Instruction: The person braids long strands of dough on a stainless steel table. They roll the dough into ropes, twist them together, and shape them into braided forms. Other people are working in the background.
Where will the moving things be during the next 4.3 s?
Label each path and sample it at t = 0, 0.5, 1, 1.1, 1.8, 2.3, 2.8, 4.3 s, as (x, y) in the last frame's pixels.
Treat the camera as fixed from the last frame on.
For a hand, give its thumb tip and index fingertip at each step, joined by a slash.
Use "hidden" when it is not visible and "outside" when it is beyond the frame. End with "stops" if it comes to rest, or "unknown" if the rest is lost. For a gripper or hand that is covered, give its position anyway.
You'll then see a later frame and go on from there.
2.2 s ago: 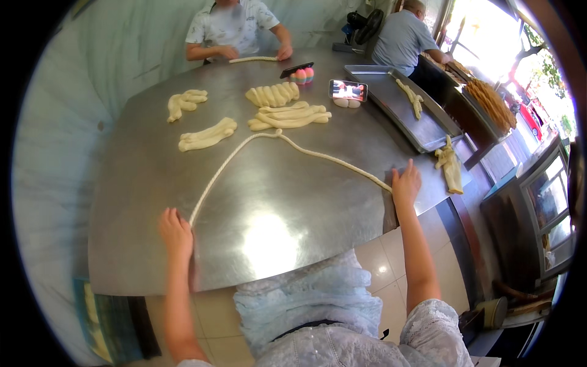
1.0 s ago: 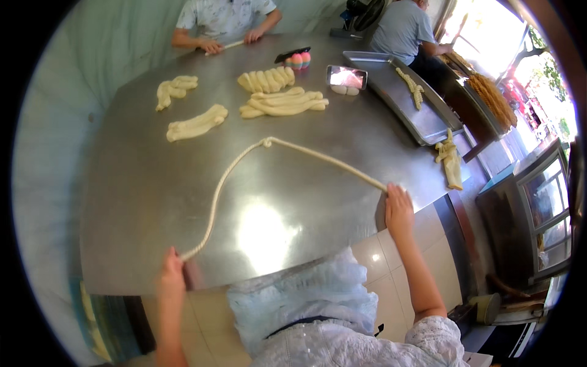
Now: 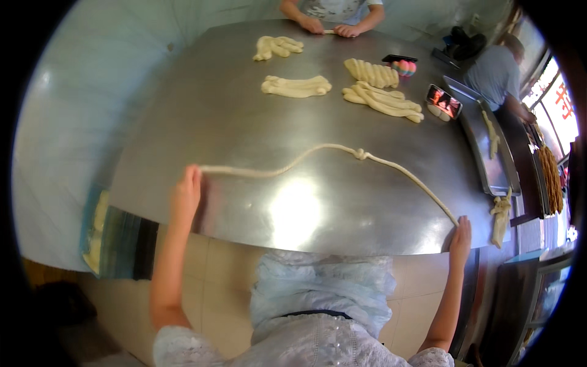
twisted dough rope: (360, 154) (358, 165) (333, 245) (341, 263) (407, 239) (341, 136) (338, 155) (275, 205)
left hand: (199, 181)/(195, 178) (191, 156)/(186, 154) (124, 189)/(124, 192) (88, 172)/(90, 172) (218, 176)/(224, 171) (280, 238)/(286, 226) (287, 152)/(289, 148) (232, 167)/(233, 162)
right hand: (460, 231)/(463, 219) (477, 223)/(483, 216) (499, 231)/(500, 230) (519, 220)/(519, 218) (548, 155)/(551, 147) (379, 217)/(377, 212) (382, 170)/(384, 169) (346, 253)/(354, 238)

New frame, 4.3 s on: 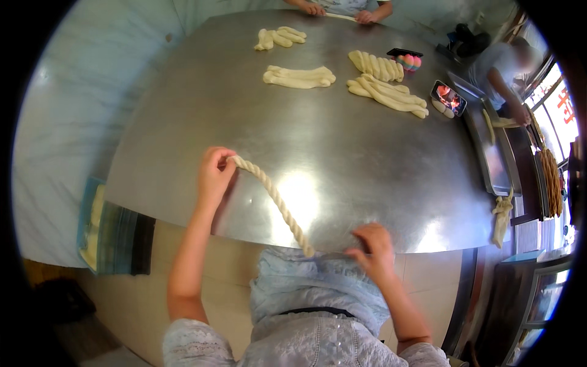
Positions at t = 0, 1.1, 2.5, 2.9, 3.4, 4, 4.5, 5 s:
twisted dough rope: (277, 200) (329, 229) (358, 214) (502, 155) stops
pale dough strand: hidden hidden hidden (389, 105) (386, 105) (406, 151) (368, 192) (376, 197)
left hand: (231, 160)/(232, 155) (253, 223)/(257, 213) (381, 178)/(387, 156) (362, 106)/(359, 91) (367, 90)/(360, 81) (373, 128)/(378, 114) (362, 202)/(368, 184) (354, 198)/(359, 193)
right hand: (349, 250)/(357, 235) (396, 243)/(398, 232) (380, 219)/(381, 204) (457, 194)/(473, 182) (439, 205)/(446, 195) (417, 209)/(431, 189) (381, 202)/(382, 185) (398, 209)/(399, 197)

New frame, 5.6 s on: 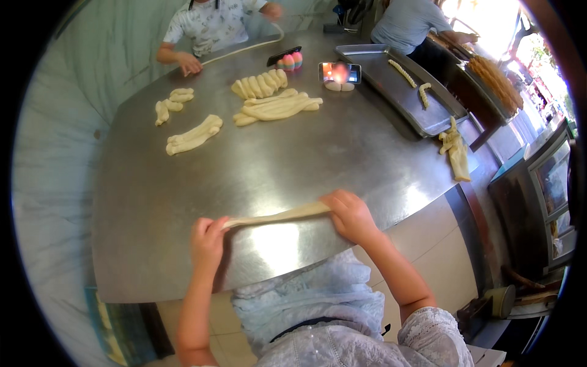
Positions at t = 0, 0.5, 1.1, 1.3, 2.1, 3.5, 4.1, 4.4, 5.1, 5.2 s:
pale dough strand: (275, 217) (265, 215) (269, 200) (263, 201) (269, 244) (270, 247) (270, 252) (262, 215) (273, 230) (280, 244)
left hand: (229, 232)/(227, 220) (290, 196)/(275, 180) (255, 200)/(236, 182) (244, 200)/(229, 181) (208, 267)/(197, 250) (163, 257)/(151, 246) (162, 258)/(151, 247) (150, 231)/(142, 222) (155, 255)/(146, 246) (165, 271)/(155, 260)
right hand: (329, 212)/(321, 200) (277, 208)/(278, 184) (278, 197)/(293, 170) (278, 188)/(287, 159) (323, 234)/(323, 211) (362, 194)/(377, 170) (375, 196)/(382, 174) (362, 158)/(369, 137) (381, 190)/(387, 167) (383, 214)/(390, 189)

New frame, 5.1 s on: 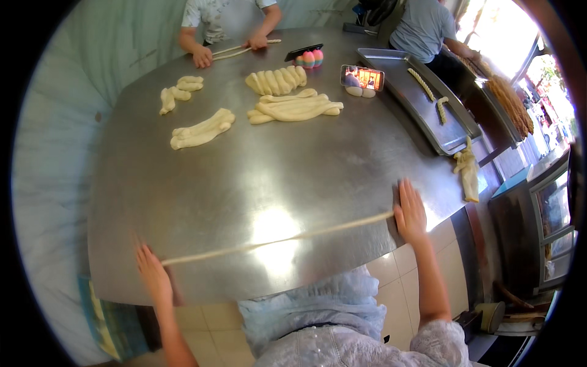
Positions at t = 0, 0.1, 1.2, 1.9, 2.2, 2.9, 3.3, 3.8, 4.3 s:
pale dough strand: (283, 239) (289, 254) (273, 214) (249, 255) (237, 258) (279, 238) (282, 236) (287, 236) (275, 253)
left hand: (154, 255)/(144, 244) (164, 272)/(153, 259) (145, 224)/(138, 215) (118, 258)/(119, 255) (102, 294)/(102, 255) (221, 325)/(231, 295) (219, 334)/(228, 311) (217, 242)/(209, 228) (196, 257)/(193, 246)
right hand: (394, 205)/(402, 183) (395, 230)/(403, 205) (377, 161)/(382, 142) (369, 228)/(367, 222) (355, 216)/(351, 211) (354, 218)/(350, 214) (356, 217)/(352, 213) (352, 197)/(351, 182) (345, 222)/(349, 217)

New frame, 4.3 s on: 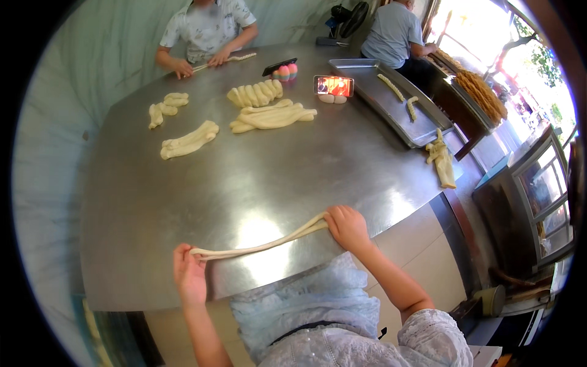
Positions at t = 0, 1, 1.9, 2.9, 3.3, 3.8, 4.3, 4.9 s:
pale dough strand: (263, 247) (267, 256) (264, 227) (269, 233) (266, 223) (272, 220) (272, 227) (270, 252)
left hand: (189, 255)/(186, 245) (223, 283)/(216, 264) (225, 247)/(220, 225) (241, 259)/(235, 235) (238, 238)/(232, 217) (244, 240)/(240, 220) (254, 246)/(249, 223) (266, 274)/(261, 249)
right hand: (326, 215)/(330, 210) (326, 244)/(314, 232) (308, 228)/(303, 212) (311, 229)/(307, 216) (309, 221)/(306, 207) (310, 220)/(308, 208) (313, 223)/(309, 211) (320, 240)/(315, 228)

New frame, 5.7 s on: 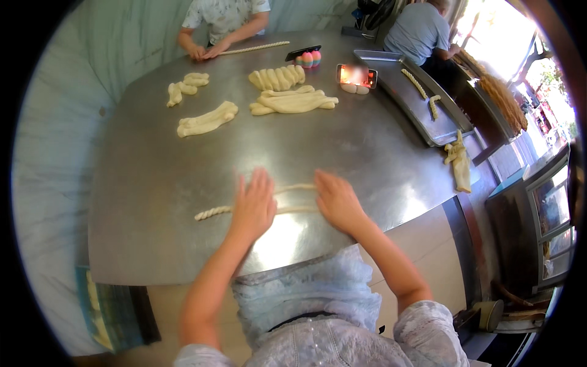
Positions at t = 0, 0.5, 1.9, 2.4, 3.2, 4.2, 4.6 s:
pale dough strand: (275, 200) (278, 203) (272, 197) (273, 201) (269, 204) (266, 217) (263, 189)
left hand: (273, 207)/(270, 185) (277, 213)/(272, 188) (281, 196)/(279, 175) (288, 209)/(288, 186) (287, 198)/(280, 182) (296, 235)/(293, 226) (292, 186)/(288, 170)
right hand: (322, 200)/(318, 186) (322, 201)/(317, 190) (321, 197)/(317, 185) (322, 198)/(317, 186) (324, 193)/(319, 184) (327, 226)/(324, 214) (320, 187)/(318, 173)

